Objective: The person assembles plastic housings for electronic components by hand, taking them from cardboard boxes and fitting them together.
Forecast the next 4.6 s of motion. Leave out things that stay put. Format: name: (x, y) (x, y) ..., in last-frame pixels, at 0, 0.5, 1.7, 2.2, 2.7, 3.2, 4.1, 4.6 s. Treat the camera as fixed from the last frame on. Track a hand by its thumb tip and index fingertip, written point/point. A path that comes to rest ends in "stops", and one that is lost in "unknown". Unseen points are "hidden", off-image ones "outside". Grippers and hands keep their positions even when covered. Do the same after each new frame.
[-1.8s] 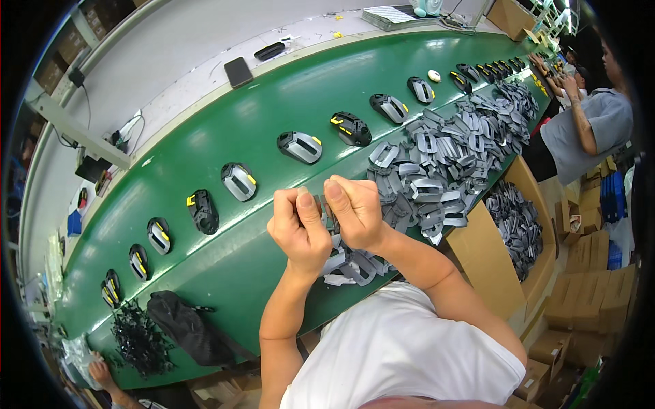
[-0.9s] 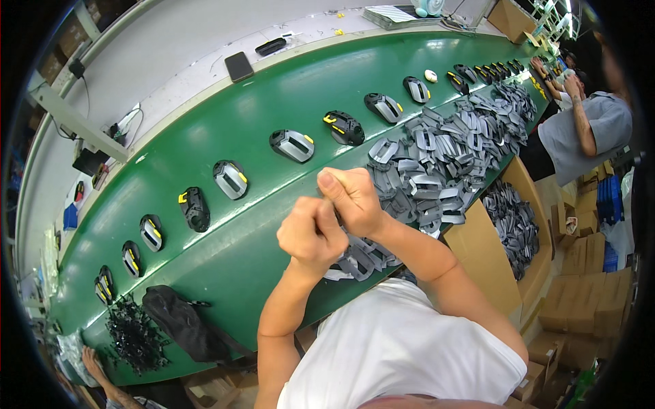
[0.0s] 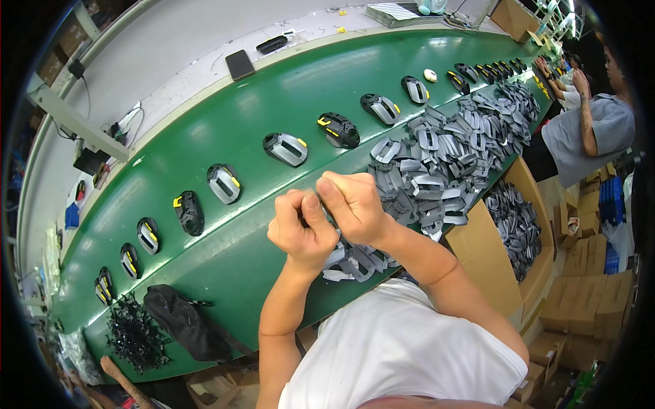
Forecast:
gray plastic mouse cover: (325, 212) (327, 206) (336, 232) (343, 231) (342, 233) (337, 184) (334, 178) (336, 162)
black and yellow mouse housing: (188, 213) (188, 213) (188, 213) (188, 213) (188, 213) (188, 213) (284, 184) (345, 170)
left hand: (311, 193)/(308, 203) (307, 182)/(309, 194) (325, 184)/(316, 194) (338, 187)/(325, 198) (335, 180)/(325, 191) (324, 168)/(313, 172) (288, 175)/(277, 167) (330, 167)/(327, 156)
right hand: (323, 181)/(330, 197) (330, 177)/(335, 197) (340, 206)/(336, 219) (347, 203)/(344, 218) (351, 205)/(345, 217) (342, 197)/(333, 175) (352, 179)/(344, 161) (350, 168)/(348, 144)

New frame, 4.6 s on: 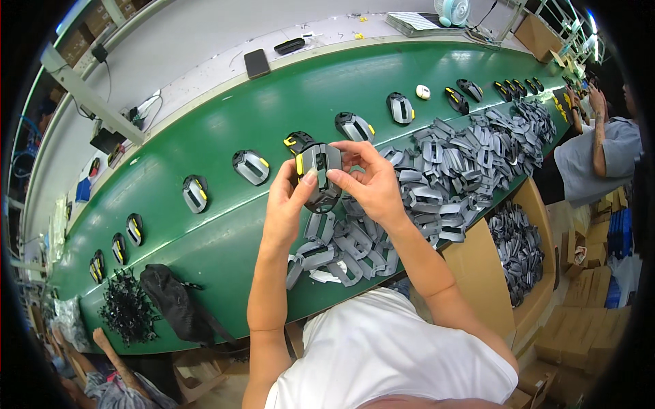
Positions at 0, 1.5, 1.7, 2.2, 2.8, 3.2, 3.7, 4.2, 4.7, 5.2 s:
gray plastic mouse cover: (321, 168) (290, 174) (301, 177) (300, 180) (304, 170) (285, 179) (285, 198) stops
black and yellow mouse housing: (318, 178) (289, 180) (300, 184) (298, 187) (293, 167) (279, 169) (280, 184) (284, 183) (274, 186) (279, 182)
left hand: (312, 172)/(315, 161) (274, 183)/(264, 163) (288, 182)/(290, 174) (292, 174)/(295, 175) (250, 174)/(283, 155) (266, 171)/(282, 160) (255, 182)/(278, 166) (264, 186)/(276, 170) (256, 182)/(243, 166) (256, 180)/(249, 163)
right hand: (335, 175)/(336, 150) (473, 123)/(463, 114) (342, 177)/(336, 161) (304, 215)/(298, 188) (325, 189)/(309, 185) (298, 190)/(305, 157) (304, 183)/(300, 174) (307, 183)/(303, 177) (297, 185)/(298, 182) (302, 185)/(304, 174)

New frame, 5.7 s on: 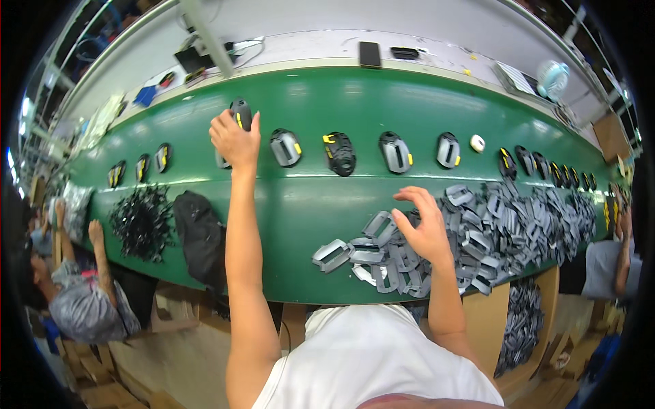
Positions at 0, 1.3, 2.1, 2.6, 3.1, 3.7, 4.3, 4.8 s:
gray plastic mouse cover: (241, 112) (243, 143) stops
black and yellow mouse housing: (241, 117) (241, 145) stops
gray plastic mouse cover: hidden (336, 199) (396, 214) (407, 211) (412, 221) (406, 207) (395, 225) (393, 230)
left hand: (259, 112)/(235, 115) (338, 185)/(342, 180) (402, 181)/(399, 189) (407, 179)/(403, 196) (405, 188)/(403, 206) (403, 175)/(404, 189) (406, 180)/(394, 184) (409, 187)/(391, 194)
right hand: (398, 216)/(402, 198) (334, 215)/(333, 194) (410, 198)/(407, 192) (420, 192)/(415, 200) (431, 200)/(420, 215) (426, 182)/(418, 190) (412, 207)/(405, 218) (413, 208)/(403, 220)

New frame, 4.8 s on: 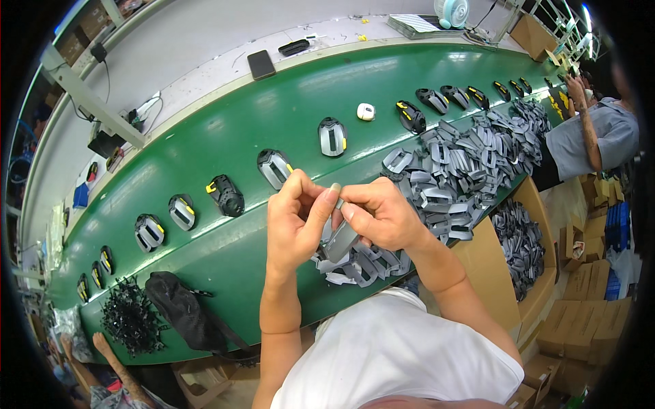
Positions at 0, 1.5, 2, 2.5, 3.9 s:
gray plastic mouse cover: (340, 237) (352, 202) (375, 187) (354, 192) (343, 198)
black and yellow mouse housing: (225, 195) (209, 202) (236, 184) (341, 197) (339, 206)
left hand: (336, 189)/(322, 203) (220, 182)/(186, 192) (225, 171)/(215, 163) (320, 176)/(339, 180) (346, 201)/(334, 197)
right hand: (349, 208)/(345, 222) (369, 214)/(362, 209) (391, 199)/(382, 188) (374, 199)/(365, 187) (356, 215)/(359, 195)

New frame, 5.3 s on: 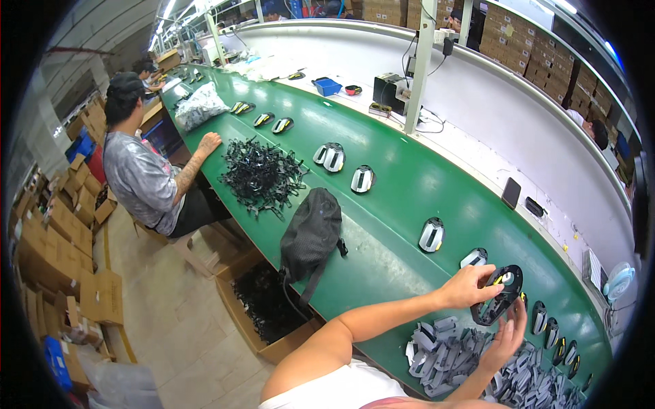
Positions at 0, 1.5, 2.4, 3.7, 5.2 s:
gray plastic mouse cover: (500, 299) (501, 306) (499, 308) (519, 289) (506, 281)
black and yellow mouse housing: (497, 296) (499, 302) (496, 305) (521, 280) (508, 273)
left hand: (502, 288)/(494, 286) (501, 293)/(504, 270) (502, 299)/(503, 278) (486, 267)/(483, 274) (475, 250)/(473, 240)
right hand: (509, 320)/(523, 301) (509, 311)/(506, 297) (495, 304)/(496, 296) (488, 294)/(486, 291) (474, 314)/(487, 298)

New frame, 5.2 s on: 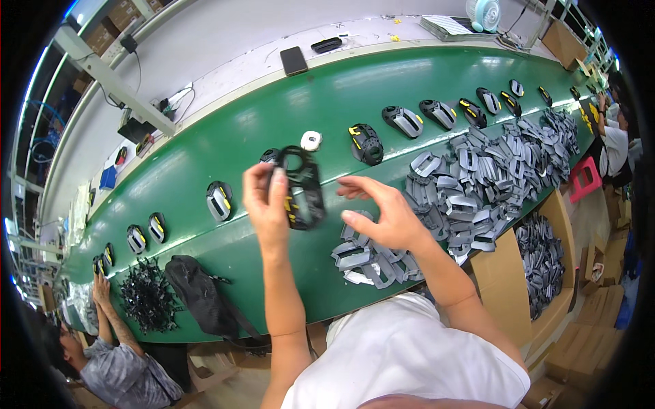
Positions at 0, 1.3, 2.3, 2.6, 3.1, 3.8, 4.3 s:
gray plastic mouse cover: (303, 202) (254, 184) stops
black and yellow mouse housing: (299, 188) (253, 185) stops
white earbud case: (311, 140) (373, 191) (384, 201) (371, 205) (376, 211) stops
left hand: (282, 172)/(274, 165) (381, 212)/(367, 174) (379, 224)/(359, 184) (372, 223)/(359, 197) (376, 226)/(362, 203) (371, 213)/(364, 201) (375, 211)/(368, 198)
right hand: (352, 215)/(349, 185) (384, 201)/(382, 185) (397, 217)/(394, 193) (392, 217)/(393, 194) (394, 223)/(398, 203) (395, 213)/(394, 206) (400, 215)/(397, 203)

